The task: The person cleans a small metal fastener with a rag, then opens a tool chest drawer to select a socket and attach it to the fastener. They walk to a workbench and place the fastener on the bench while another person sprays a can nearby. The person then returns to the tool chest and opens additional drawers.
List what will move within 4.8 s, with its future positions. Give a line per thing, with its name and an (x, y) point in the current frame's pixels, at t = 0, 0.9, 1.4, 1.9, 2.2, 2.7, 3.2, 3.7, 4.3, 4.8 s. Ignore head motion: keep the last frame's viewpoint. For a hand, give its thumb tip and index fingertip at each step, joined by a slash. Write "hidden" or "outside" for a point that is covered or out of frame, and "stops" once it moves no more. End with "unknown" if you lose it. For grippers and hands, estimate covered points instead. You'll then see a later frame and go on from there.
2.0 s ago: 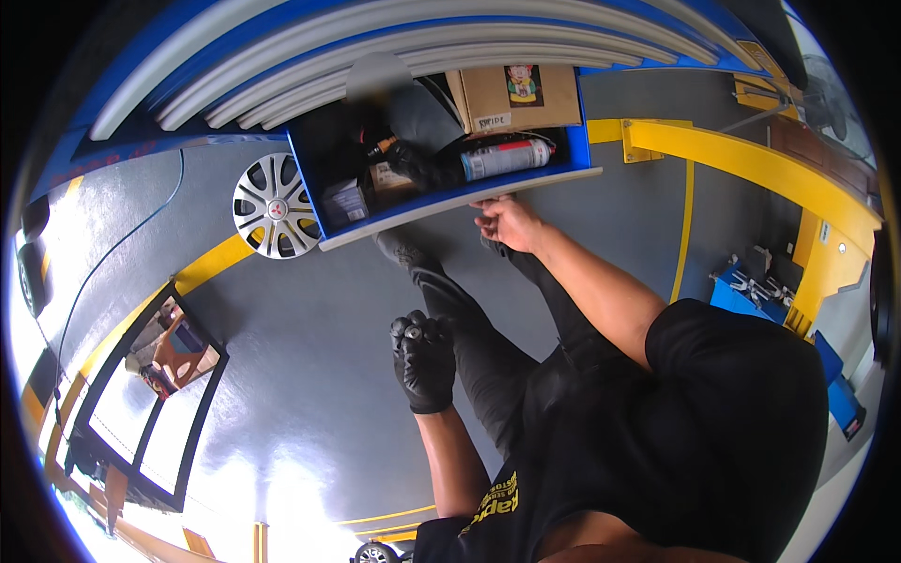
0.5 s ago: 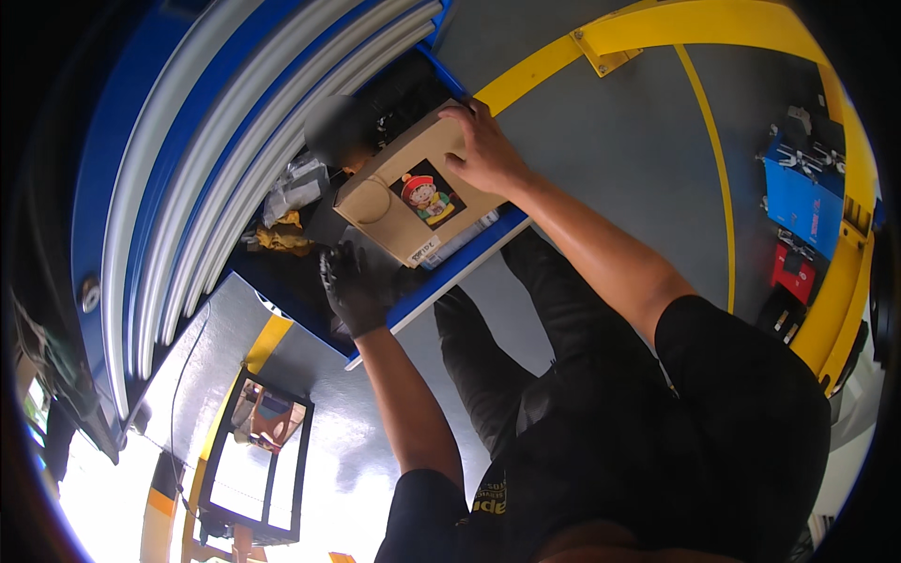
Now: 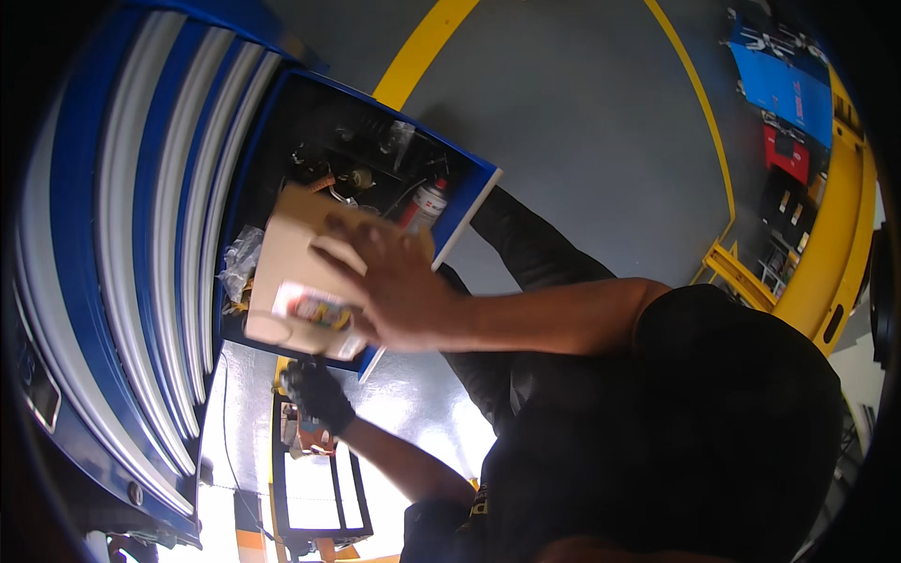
cardboard box with cartoon sticker: (327, 274) (350, 192) (350, 192) hidden hidden hidden hidden hidden hidden hidden
black plastic bag with white lettering: hidden hidden hidden hidden hidden (287, 293) (287, 293) (297, 293) (308, 205) hidden
blue drawer with spray can and supplies: (352, 211) (352, 211) (307, 231) (238, 189) stops
blue drawer with gray tool case: hidden hidden hidden (251, 236) (255, 252) (290, 310) (298, 311) stops
left hand: (316, 353)/(301, 361) (338, 405)/(330, 392) (355, 419)/(348, 407) (392, 345)/(395, 338) (387, 346)/(391, 343) (393, 336)/(393, 324) (396, 334)/(396, 324) (399, 334)/(403, 325) (390, 343)/(391, 332) (388, 339)/(386, 326)
right hand: (360, 314)/(322, 246) (462, 292)/(464, 285) (389, 229)/(387, 224) (266, 173)/(258, 168) (287, 183)/(283, 182) (409, 230)/(390, 221) (412, 199)/(419, 199) (394, 130)/(400, 138) (378, 128)/(378, 131) (237, 182)/(236, 182)

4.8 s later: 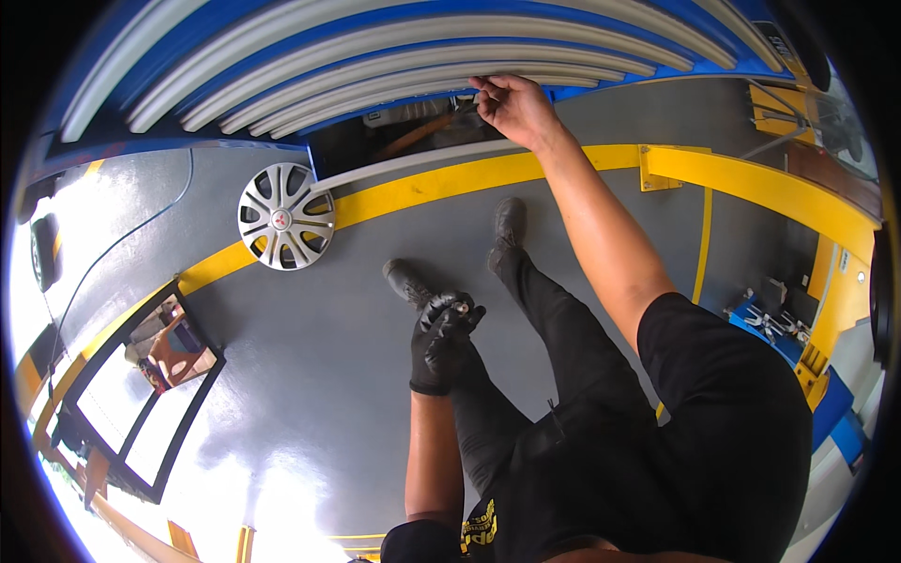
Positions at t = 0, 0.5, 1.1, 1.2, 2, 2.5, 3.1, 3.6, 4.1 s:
small metal fastener: (460, 308) (429, 342) (434, 332) (423, 338) (444, 361) (401, 335) (257, 356) (273, 378) (319, 408)
blue drawer of sockets: (429, 82) (446, 116) (453, 183) (459, 184) (470, 107) stops
blue drawer of screwdrivers and locking pliers: (429, 70) (429, 70) (429, 70) (429, 70) (470, 83) (467, 171) (466, 221) (471, 166) hidden
blue drawer of pliers: (429, 55) (429, 55) (429, 55) (429, 55) (429, 55) (429, 55) (429, 55) (429, 55) (459, 77)
left hand: (448, 309)/(456, 297) (427, 343)/(430, 337) (445, 343)/(441, 325) (445, 351)/(435, 333) (433, 362)/(436, 354) (401, 341)/(404, 314) (255, 355)/(264, 342) (256, 391)/(260, 365) (295, 418)/(302, 393)
right hand: (495, 80)/(489, 79) (500, 142)/(494, 137) (523, 276)/(520, 289) (520, 276)/(519, 291) (523, 93)/(524, 94) (560, 310)/(546, 276) (556, 349)/(542, 316) (556, 265)/(540, 253) (534, 99)/(536, 88)

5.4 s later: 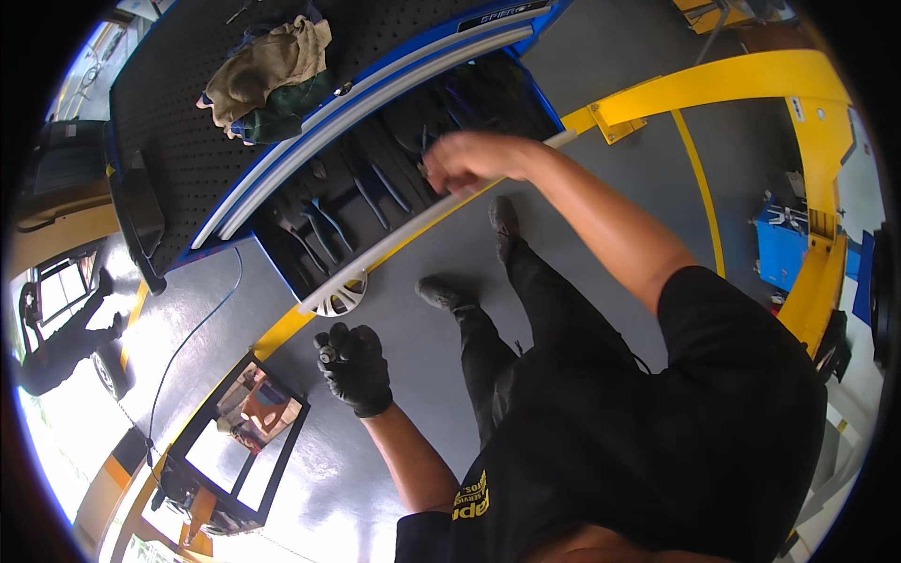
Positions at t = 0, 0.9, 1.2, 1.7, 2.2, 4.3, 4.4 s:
small metal fastener: (327, 353) (290, 383) (276, 398) (295, 421) (282, 444) (663, 29) (660, 18)
blue drawer of wrenches: (363, 110) (431, 221) (416, 240) (388, 180) hidden hidden hidden
blue drawer with ratchets and tan cloth: (355, 97) (355, 97) (355, 97) (355, 97) (393, 156) hidden hidden
left hand: (319, 350)/(319, 339) (278, 375)/(286, 385) (271, 396)/(278, 405) (290, 418)/(288, 417) (276, 439)/(279, 441) (672, 40)/(669, 41) (666, 25)/(664, 25)
right hand: (440, 175)/(432, 178) (538, 300)/(516, 266) (552, 314)/(528, 280) (434, 105)/(430, 115) (492, 179)/(476, 151) (671, 29)/(661, 25) (673, 3)/outside

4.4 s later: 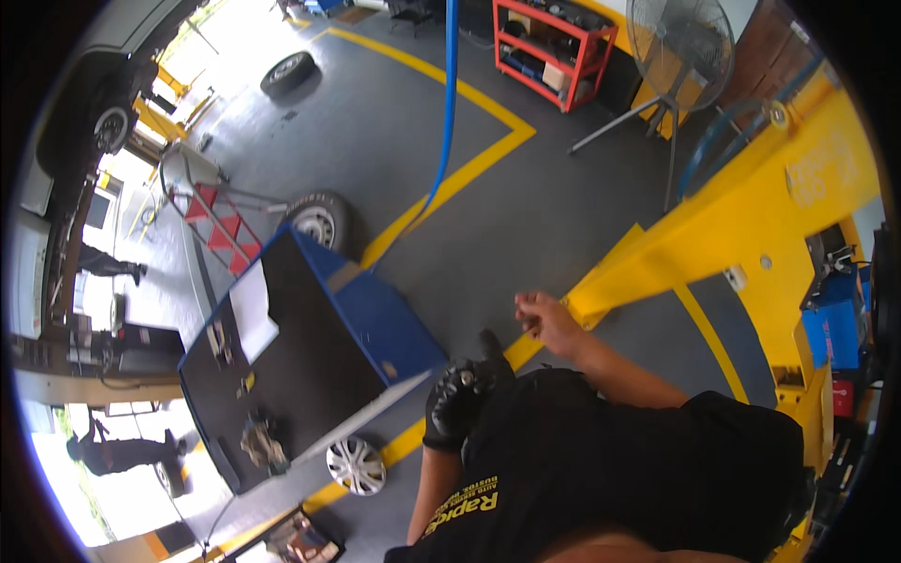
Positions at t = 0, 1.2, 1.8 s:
small metal fastener: (466, 376) hidden (367, 8)
left hand: (467, 386)/(473, 379) (423, 43)/(429, 43) (363, 7)/(367, 6)
right hand: (519, 298)/(515, 288) outside outside

